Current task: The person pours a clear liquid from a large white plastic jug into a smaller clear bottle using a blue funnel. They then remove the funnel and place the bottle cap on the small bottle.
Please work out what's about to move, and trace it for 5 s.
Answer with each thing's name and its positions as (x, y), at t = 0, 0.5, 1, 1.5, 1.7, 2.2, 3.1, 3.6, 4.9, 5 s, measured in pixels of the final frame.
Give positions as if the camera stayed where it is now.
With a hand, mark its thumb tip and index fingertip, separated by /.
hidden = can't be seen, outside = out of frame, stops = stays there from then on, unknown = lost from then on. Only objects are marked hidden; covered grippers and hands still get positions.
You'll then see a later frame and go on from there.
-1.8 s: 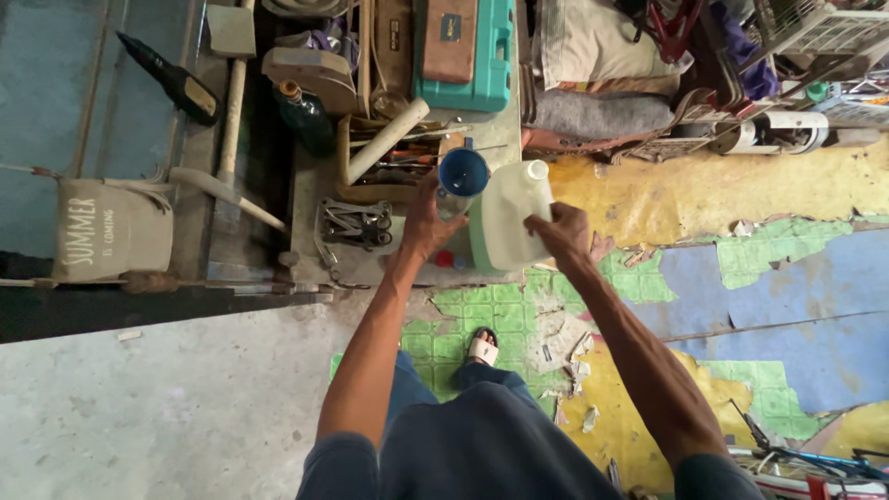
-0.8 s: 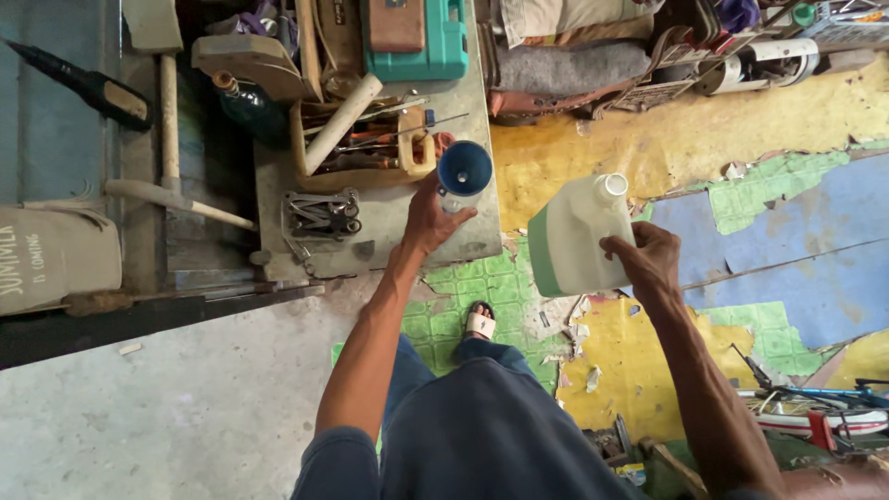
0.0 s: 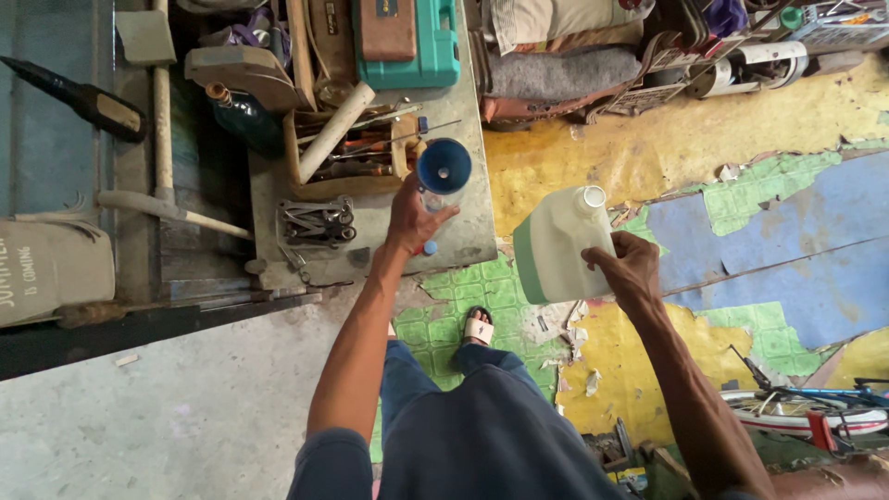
large white plastic jug: (565, 246) (564, 247) (560, 245) (556, 244) (553, 247) (553, 246) (544, 239) (536, 215) (564, 224) (563, 225)
blue funnel: (443, 165) (450, 166) (440, 176) (428, 167) stops
left hand: (457, 211)/(436, 171) (461, 213)/(439, 159) (463, 219)/(435, 167) (452, 212)/(424, 171) (444, 213)/(416, 171) (452, 217)/(423, 169) (496, 251)/(488, 256) (577, 215)/(555, 245) (570, 231)/(569, 230) (566, 227)/(565, 229)
right hand: (588, 252)/(593, 248) (588, 255)/(593, 250) (584, 251)/(590, 247) (580, 249)/(584, 247) (577, 252)/(582, 248) (576, 252)/(582, 248) (564, 242)/(569, 240) (555, 227)/(567, 228) (607, 224)/(573, 207) (611, 223)/(574, 207)

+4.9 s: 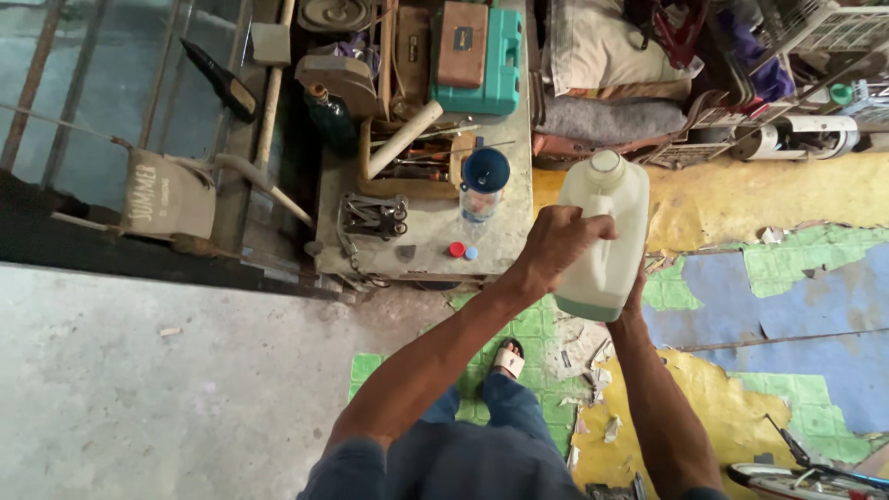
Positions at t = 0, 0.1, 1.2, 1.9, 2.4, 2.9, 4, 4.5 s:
left hand: (609, 229)/(607, 232) (605, 225)/(604, 231) (553, 213)/(549, 214) (539, 214)/(535, 214) stops
right hand: (642, 248)/(610, 230) (646, 247)/(612, 231) (662, 233)/(623, 223) (662, 232)/(623, 227) (663, 229)/(624, 227) (669, 227)/(628, 224) (686, 213)/(641, 215) (694, 208)/(653, 212)

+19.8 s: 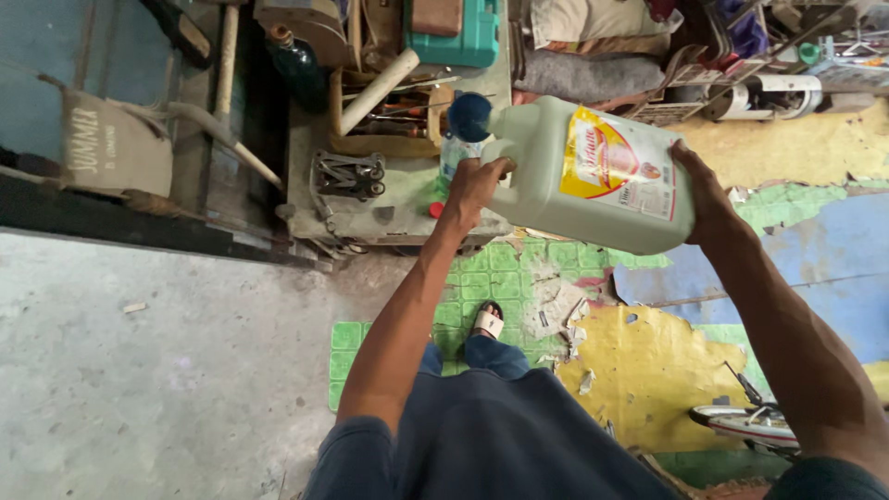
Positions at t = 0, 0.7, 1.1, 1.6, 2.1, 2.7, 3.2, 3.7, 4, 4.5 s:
right hand: (679, 145)/(648, 153) (680, 144)/(648, 149) (679, 143)/(648, 153) (675, 145)/(645, 153) (680, 144)/(650, 151) (684, 141)/(653, 148) (688, 137)/(657, 143) (691, 136)/(660, 141) stops

